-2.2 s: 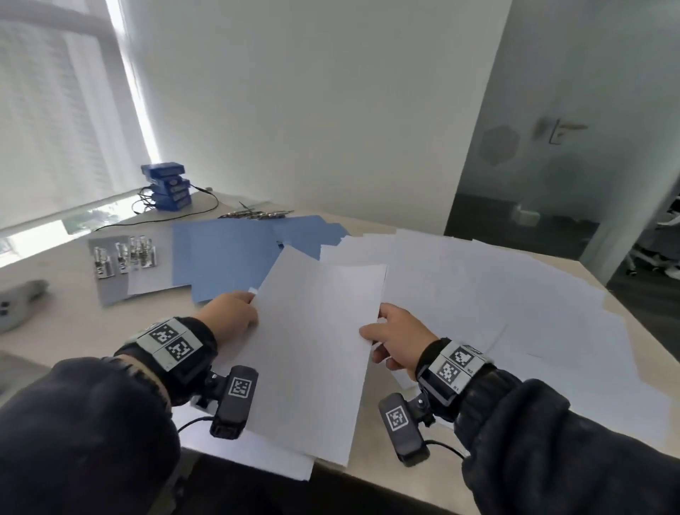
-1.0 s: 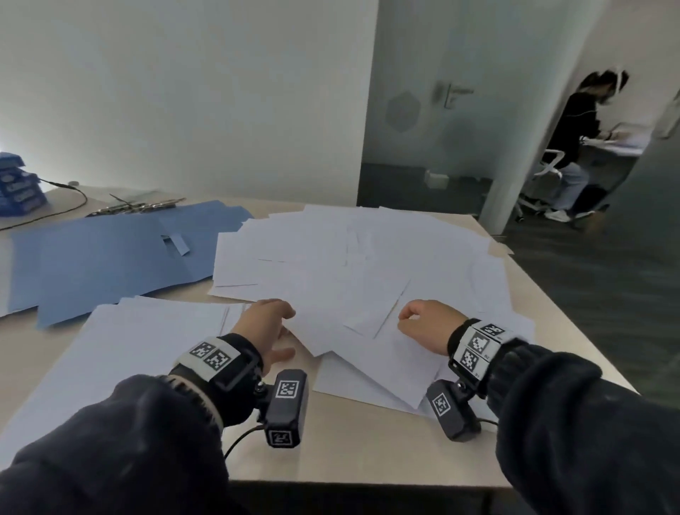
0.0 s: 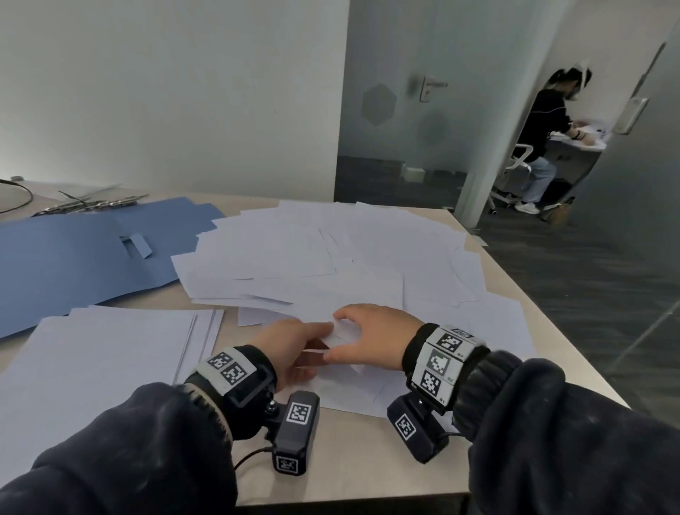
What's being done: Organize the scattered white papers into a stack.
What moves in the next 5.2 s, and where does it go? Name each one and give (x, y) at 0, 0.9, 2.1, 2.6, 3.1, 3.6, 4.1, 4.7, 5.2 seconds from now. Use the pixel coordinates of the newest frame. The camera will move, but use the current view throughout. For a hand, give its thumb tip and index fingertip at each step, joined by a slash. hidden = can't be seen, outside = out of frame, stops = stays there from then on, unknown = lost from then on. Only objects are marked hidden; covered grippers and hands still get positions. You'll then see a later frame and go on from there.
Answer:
bundle of white paper sheets: (308, 289) (289, 284) (270, 234) (286, 238) (312, 219) (380, 218) (362, 319) (362, 332) (367, 329)
left hand: (330, 327)/(328, 335) (287, 329)/(289, 320) (277, 311)/(280, 312) (280, 308)/(255, 293) (280, 300)/(245, 277) (284, 278)/(289, 285) (289, 342)/(291, 322) (304, 322)/(287, 296) (297, 305)/(288, 283)
right hand: (322, 354)/(333, 316) (345, 337)/(347, 331) (376, 254)/(373, 268) (389, 245)/(378, 249) (418, 209)/(405, 216) (455, 227)/(454, 223) (442, 322)/(440, 320) (430, 332)/(435, 343) (440, 338)/(439, 333)

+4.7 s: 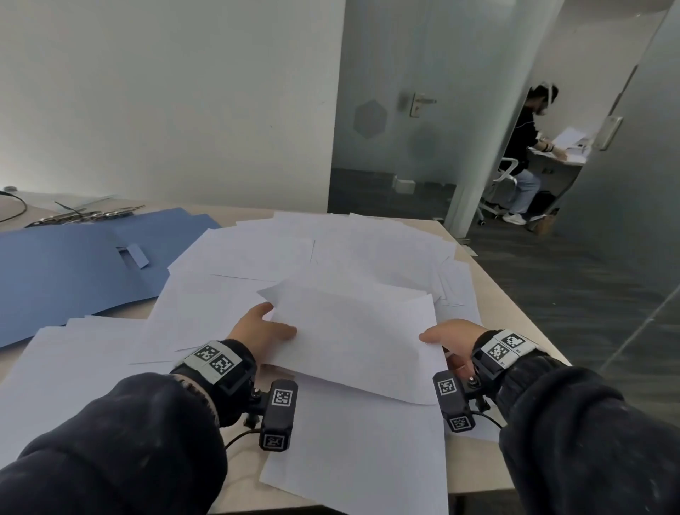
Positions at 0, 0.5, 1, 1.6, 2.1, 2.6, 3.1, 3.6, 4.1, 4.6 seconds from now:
bundle of white paper sheets: (356, 340) (361, 337) (365, 332) (332, 346) (354, 375) (370, 369) (366, 365) (364, 369) (372, 250) (367, 273)
left hand: (300, 330)/(282, 305) (292, 314)/(283, 292) (323, 319)/(323, 310) (279, 320)/(274, 323) (314, 330)/(310, 330) (293, 299)/(279, 280) (292, 327)/(298, 318) (301, 341)/(315, 335) (306, 248)/(313, 243) (320, 295)/(321, 273)
right hand: (421, 338)/(426, 350) (431, 344)/(430, 340) (419, 340)/(422, 352) (430, 306)/(420, 350) (392, 331)/(398, 341) (407, 329)/(409, 325) (426, 320)/(432, 322) (406, 325)/(405, 323) (413, 254)/(412, 238) (396, 290)/(400, 289)

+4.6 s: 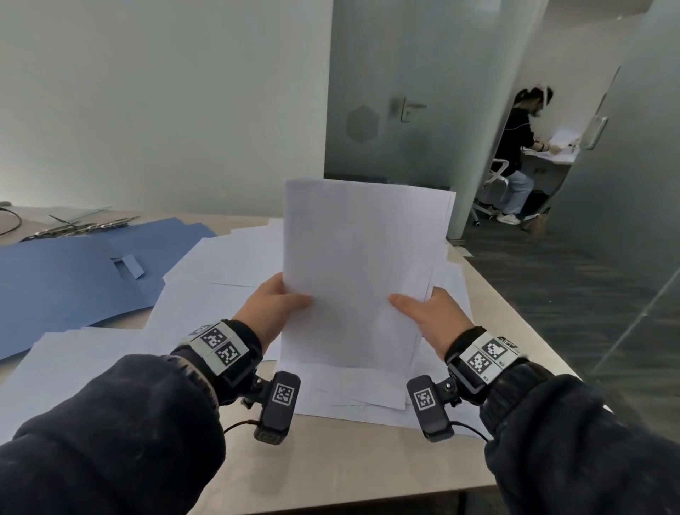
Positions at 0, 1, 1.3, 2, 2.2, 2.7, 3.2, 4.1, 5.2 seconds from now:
bundle of white paper sheets: (359, 276) (361, 347) (358, 349) (332, 306) (333, 310) (336, 309) (337, 310) (332, 305) (336, 332)
small bunch of white paper sheets: hidden hidden hidden (416, 293) (416, 293) (409, 285) (401, 283) (469, 249) (446, 278)
left hand: (313, 299)/(314, 277) (305, 329)/(305, 329) (318, 350)/(320, 342) (298, 314)/(300, 298) (300, 316)/(301, 303) (299, 318)/(301, 298) (299, 318)/(301, 296) (299, 318)/(297, 302) (296, 337)/(291, 319)
right hand: (388, 292)/(392, 291) (399, 335)/(403, 338) (388, 335)/(388, 338) (434, 307)/(433, 314) (446, 296)/(444, 298) (429, 284)/(437, 288) (426, 276)/(429, 284) (496, 285)/(495, 294) (475, 319)/(463, 318)

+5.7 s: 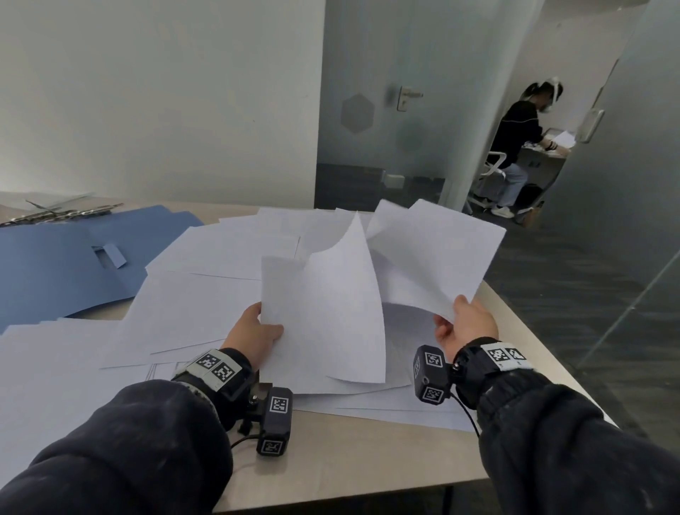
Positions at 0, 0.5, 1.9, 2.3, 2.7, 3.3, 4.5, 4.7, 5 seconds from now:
bundle of white paper sheets: (313, 329) (304, 339) (338, 250) (332, 262) (335, 265) (342, 273) (6, 394) outside outside
small bunch of white paper sheets: (425, 265) (369, 286) hidden hidden hidden hidden hidden hidden hidden
left hand: (277, 331)/(271, 308) (281, 337)/(271, 308) (307, 262)/(284, 230) (305, 252)/(280, 217) (304, 273)/(283, 237) (305, 286)/(293, 260) (29, 337)/(55, 323) outside outside
right hand: (456, 302)/(450, 296) (423, 314)/(412, 309) (377, 259)/(388, 240) (380, 237)/(401, 212) (380, 250)/(398, 229) (380, 276)/(383, 261) (209, 323)/(207, 331) (146, 374)/(150, 380) (117, 396)/(123, 407)

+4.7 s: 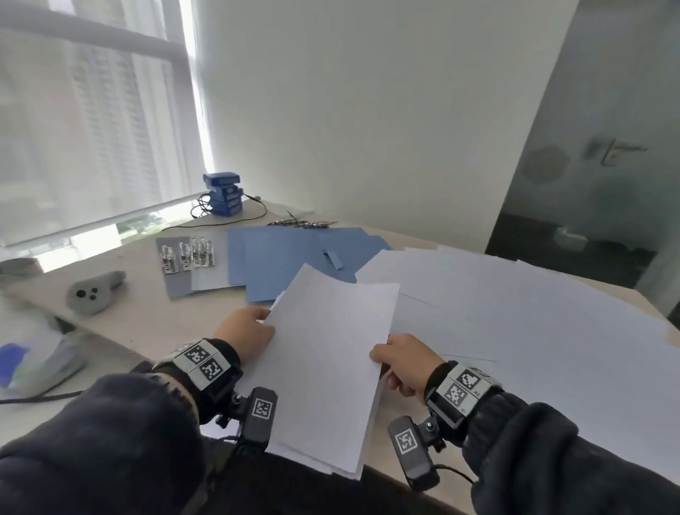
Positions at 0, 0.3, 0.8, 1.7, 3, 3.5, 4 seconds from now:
bundle of white paper sheets: (324, 366) (290, 376) (506, 337) stops
loose bunch of white paper sheets: hidden hidden hidden (532, 390) (525, 371) (514, 338) (611, 403)
left hand: (269, 329)/(281, 321) (247, 341)/(251, 326) (372, 331)/(372, 320) (527, 384)/(504, 359) (472, 368)/(466, 344) (468, 326)/(460, 340) (559, 378)/(546, 389)
right hand: (377, 355)/(378, 360) (354, 363)/(358, 373) (425, 359)/(425, 371) outside (660, 454)/(669, 437) (670, 463)/(671, 440) outside

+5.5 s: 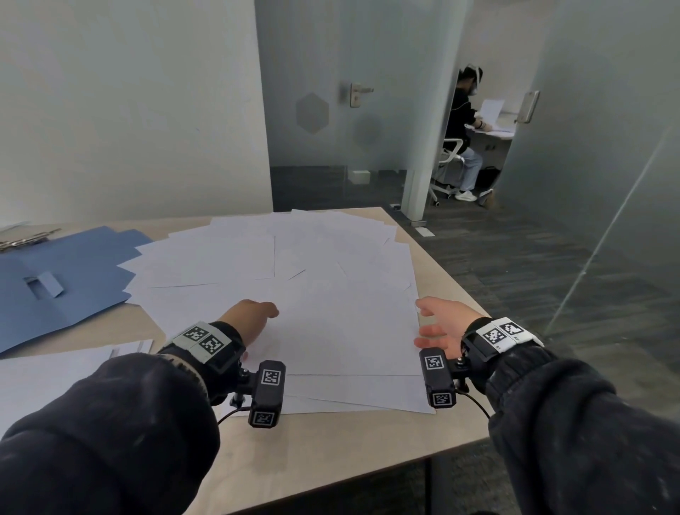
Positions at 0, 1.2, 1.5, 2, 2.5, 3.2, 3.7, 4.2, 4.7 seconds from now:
loose bunch of white paper sheets: (340, 329) (339, 322) (339, 333) (339, 332) (343, 333) (394, 279) (393, 303) (351, 300) (371, 310)
left hand: (273, 313)/(264, 318) (261, 318)/(264, 323) (262, 318)/(264, 324) (261, 319)/(263, 324) (260, 319)/(262, 323) (257, 319)/(259, 323) (254, 320)/(258, 326) stops
right hand: (415, 305)/(419, 316) (397, 295)/(405, 305) (398, 304)/(411, 312) (395, 298)/(406, 305) (392, 314)/(399, 317) (446, 298)/(442, 298) (426, 296)/(427, 299) (381, 296)/(388, 299) (414, 296)/(415, 300)

